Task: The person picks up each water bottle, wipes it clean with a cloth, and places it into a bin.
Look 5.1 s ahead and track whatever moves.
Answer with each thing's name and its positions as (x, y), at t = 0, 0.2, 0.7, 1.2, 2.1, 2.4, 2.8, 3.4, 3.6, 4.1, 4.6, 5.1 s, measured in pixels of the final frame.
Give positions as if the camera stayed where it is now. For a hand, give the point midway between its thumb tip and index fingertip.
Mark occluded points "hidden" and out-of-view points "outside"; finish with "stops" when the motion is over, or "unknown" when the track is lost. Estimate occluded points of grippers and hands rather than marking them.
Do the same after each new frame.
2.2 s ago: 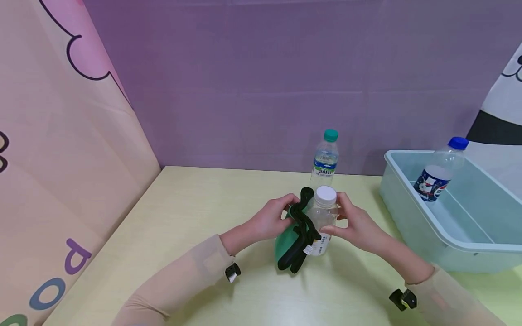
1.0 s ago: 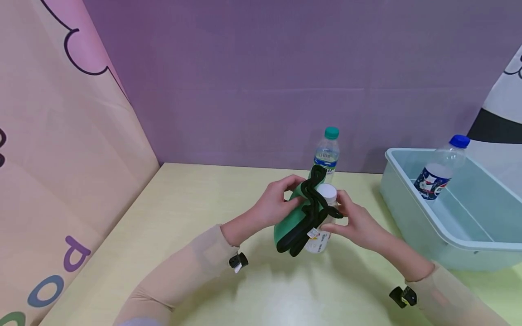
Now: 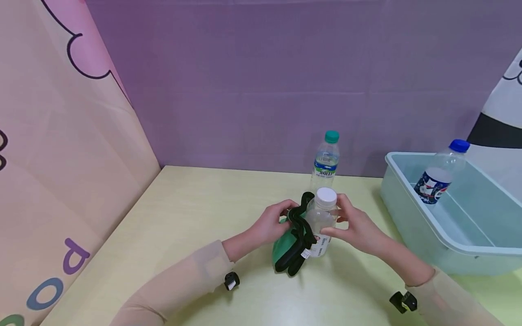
green cloth with black trim: (294, 236) (296, 232) (303, 216) (284, 221) (273, 222) (273, 222) (274, 221) (273, 222) (274, 221) (275, 219) (294, 221) (290, 234)
left hand: (289, 214) (291, 210) (297, 195) (280, 203) (267, 204) (267, 203) (268, 203) (268, 203) (268, 202) (270, 200) (291, 199) (285, 215)

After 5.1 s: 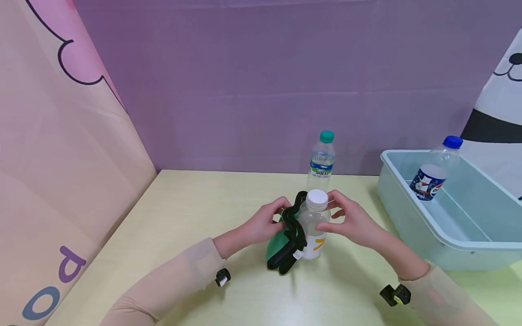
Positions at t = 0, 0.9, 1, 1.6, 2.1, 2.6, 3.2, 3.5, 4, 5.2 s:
green cloth with black trim: (288, 235) (296, 219) (294, 220) (288, 240) (292, 229) (295, 224) (288, 241) (289, 240) (294, 223) (288, 239)
left hand: (282, 216) (291, 198) (290, 200) (282, 219) (286, 205) (291, 201) (284, 218) (284, 217) (290, 201) (284, 217)

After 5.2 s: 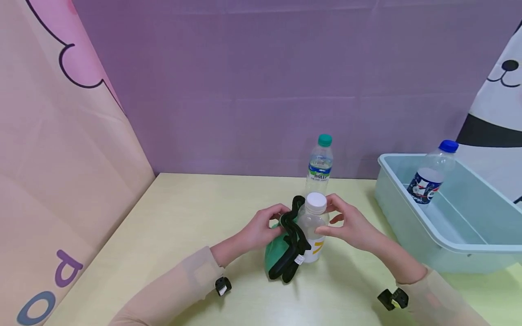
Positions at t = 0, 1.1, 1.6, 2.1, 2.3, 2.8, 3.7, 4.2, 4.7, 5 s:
green cloth with black trim: (287, 242) (288, 243) (287, 243) (293, 225) (293, 225) (287, 239) (290, 228) (282, 230) (271, 229) (271, 229)
left hand: (283, 220) (283, 221) (283, 221) (289, 202) (289, 202) (283, 216) (286, 207) (278, 210) (267, 210) (266, 209)

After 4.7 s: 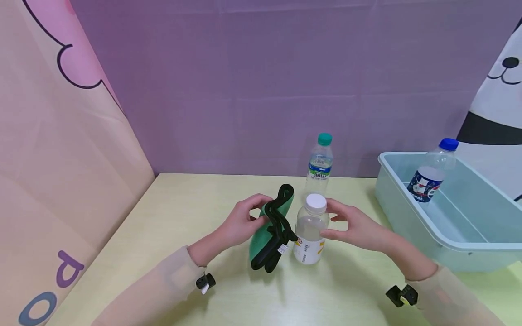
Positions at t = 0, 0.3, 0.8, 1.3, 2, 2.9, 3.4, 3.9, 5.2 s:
green cloth with black trim: (272, 229) (271, 229) (270, 230) (270, 229) (271, 230) (291, 225) (291, 232) (287, 242) (286, 244)
left hand: (267, 210) (266, 209) (264, 211) (264, 210) (264, 211) (286, 203) (285, 214) (283, 222) (285, 220)

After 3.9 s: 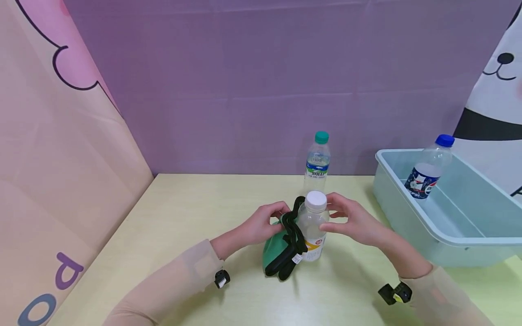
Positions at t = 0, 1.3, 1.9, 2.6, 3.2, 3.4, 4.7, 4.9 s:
green cloth with black trim: (285, 241) (284, 242) (292, 224) (290, 228) (287, 239) (290, 228) (287, 241) (288, 237)
left hand: (281, 220) (283, 219) (287, 203) (285, 206) (283, 216) (285, 205) (283, 219) (284, 215)

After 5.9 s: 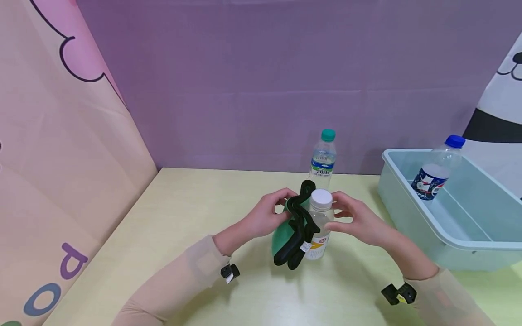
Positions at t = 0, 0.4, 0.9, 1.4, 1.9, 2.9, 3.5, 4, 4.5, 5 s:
green cloth with black trim: (294, 227) (289, 238) (294, 225) (289, 224) (275, 226) (272, 224) (271, 222) (274, 221) (291, 220) (288, 236)
left hand: (289, 206) (287, 217) (289, 204) (283, 203) (269, 205) (265, 205) (264, 204) (267, 203) (286, 199) (286, 214)

